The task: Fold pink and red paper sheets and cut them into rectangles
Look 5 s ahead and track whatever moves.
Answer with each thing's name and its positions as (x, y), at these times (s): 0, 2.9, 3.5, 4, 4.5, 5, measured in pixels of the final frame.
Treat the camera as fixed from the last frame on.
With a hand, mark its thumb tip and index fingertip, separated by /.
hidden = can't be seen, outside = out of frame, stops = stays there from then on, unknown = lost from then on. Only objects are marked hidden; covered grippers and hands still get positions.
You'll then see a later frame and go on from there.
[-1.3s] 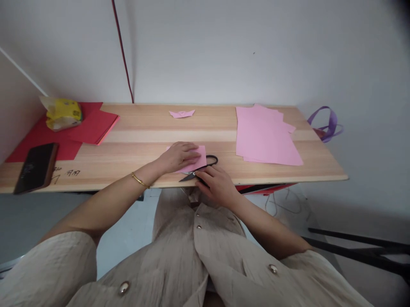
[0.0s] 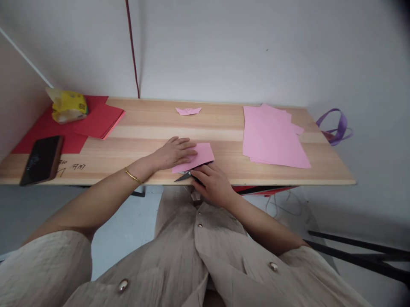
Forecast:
black-handled scissors: (194, 171) (306, 150) (305, 147) (307, 151) stops
small pink paper: (195, 157) (99, 121) stops
small pink paper: (263, 134) (276, 133) (269, 142) (224, 166) (221, 161) (217, 158)
left hand: (191, 160)/(197, 154) (249, 140)/(251, 143) (235, 154)/(238, 157) (201, 194)/(209, 180) (202, 179)/(201, 183) (195, 164)/(191, 146)
right hand: (193, 181)/(191, 175) (300, 150)/(302, 148) (297, 146)/(298, 145) (246, 210)/(234, 176) (238, 176)/(238, 179) (231, 159)/(231, 161)

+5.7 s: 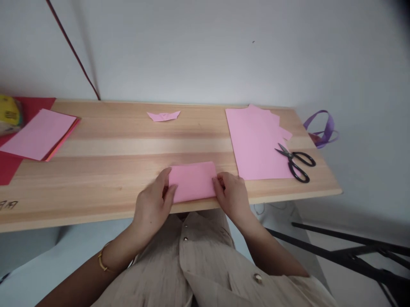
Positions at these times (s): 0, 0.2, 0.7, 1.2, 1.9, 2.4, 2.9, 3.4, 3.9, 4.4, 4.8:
left hand: (173, 184)/(169, 169) (172, 184)/(171, 172) (172, 185)/(173, 178) (173, 184)/(174, 179) (174, 184)/(175, 180) (173, 183)/(176, 181) (172, 183)/(175, 182) (172, 183)/(172, 183) (181, 192)/(200, 186) (167, 201)/(192, 200) (160, 209)/(185, 204)
right hand: (215, 178)/(215, 182) (215, 177)/(217, 183) (215, 181)/(215, 178) (214, 180)/(215, 177) (213, 180)/(214, 178) (213, 180)/(215, 178) (212, 179)/(215, 178) (213, 179)/(215, 179) (212, 180)/(203, 175) (212, 180)/(204, 174) (197, 203)/(191, 189)

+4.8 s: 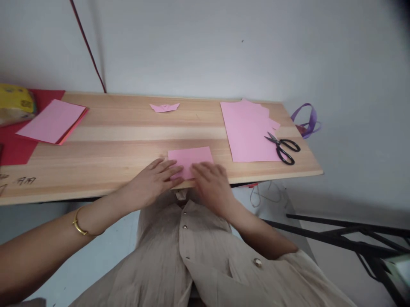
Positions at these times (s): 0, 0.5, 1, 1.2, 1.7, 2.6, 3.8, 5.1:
black-handled scissors: (281, 146) (281, 146) (281, 144) (280, 143) (294, 142) (226, 173) (215, 178) (199, 179)
small pink paper: (190, 163) (191, 163) (183, 168) stops
left hand: (163, 187)/(184, 182) (157, 189)/(179, 181) (178, 165)/(180, 158) (182, 162)/(182, 158) (183, 163)/(180, 157) (184, 164)/(177, 158) (183, 169)/(194, 167) (183, 171)/(192, 168)
right hand: (195, 180)/(190, 169) (217, 185)/(213, 173) (279, 147)/(286, 146) (275, 149)/(278, 153) (287, 143)/(291, 146) (227, 179)/(225, 178) (213, 187)/(211, 186) (198, 188)/(195, 190)

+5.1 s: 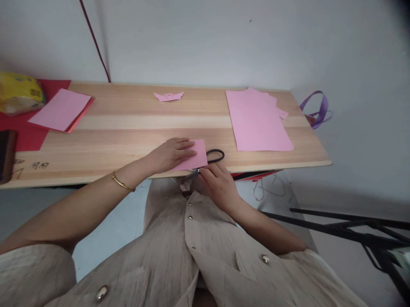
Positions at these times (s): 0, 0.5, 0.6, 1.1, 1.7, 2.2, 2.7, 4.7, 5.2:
black-handled scissors: (203, 166) (197, 169) (192, 168) (187, 168) (184, 171) (200, 169) (247, 138) stops
small pink paper: (188, 155) (186, 156) (184, 156) (182, 155) (182, 156) (179, 157) (181, 154) (50, 104) (56, 104)
left hand: (187, 158)/(197, 156) (188, 158)/(196, 156) (188, 158)/(196, 157) (188, 154)/(196, 149) (182, 158)/(192, 148) (179, 160)/(188, 148) (177, 187)/(189, 165) (54, 96)/(44, 103) unknown
right hand: (203, 175)/(199, 177) (195, 177)/(193, 178) (192, 177)/(191, 178) (184, 178)/(185, 180) (183, 178)/(183, 180) (201, 179)/(197, 177) (243, 139)/(243, 139) (208, 159)/(204, 155) (207, 159)/(204, 156)

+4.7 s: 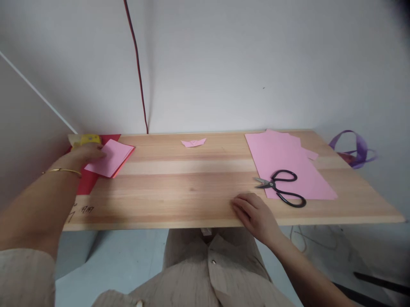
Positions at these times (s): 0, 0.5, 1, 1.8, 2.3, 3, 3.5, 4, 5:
black-handled scissors: (279, 186) (279, 186) (281, 186) (338, 177) (349, 179) (350, 182) stops
small pink paper: (109, 158) (113, 158) (117, 159) (114, 158) stops
large pink paper sheet: (286, 166) (286, 166) (286, 166) (286, 166) (286, 165) (281, 165) (270, 166) (270, 165) (213, 201)
large pink paper sheet: hidden hidden hidden hidden hidden hidden (269, 189) (265, 193) (292, 166)
right hand: (236, 208)/(232, 203) (236, 208)/(232, 204) (283, 190)/(275, 181) (340, 182)/(348, 175) (349, 184)/(348, 178) (322, 199)/(312, 197) (313, 206)/(304, 195) (312, 199)/(307, 184) (309, 203)/(311, 187)

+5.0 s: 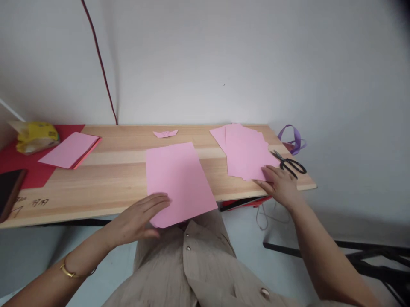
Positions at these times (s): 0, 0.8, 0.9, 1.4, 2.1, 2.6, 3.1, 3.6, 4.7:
large pink paper sheet: (179, 183) (180, 189) (182, 193) (181, 188) (183, 183) (182, 185) (177, 208) (180, 207) (186, 193)
left hand: (160, 229)/(170, 203) (145, 205)/(160, 204) (143, 189)/(155, 189) (155, 171)/(159, 171) (191, 195)/(193, 183) (190, 203)/(191, 186) (176, 192)/(173, 184) (175, 191)/(172, 187) (160, 177)/(159, 179)
right hand: (257, 180)/(260, 168) (216, 191)/(213, 194) (214, 187)/(216, 192) (203, 171)/(210, 177) (200, 168)/(205, 173) (200, 169)/(204, 167) (199, 187)/(204, 187) (201, 187)/(205, 177) (215, 174)/(213, 177)

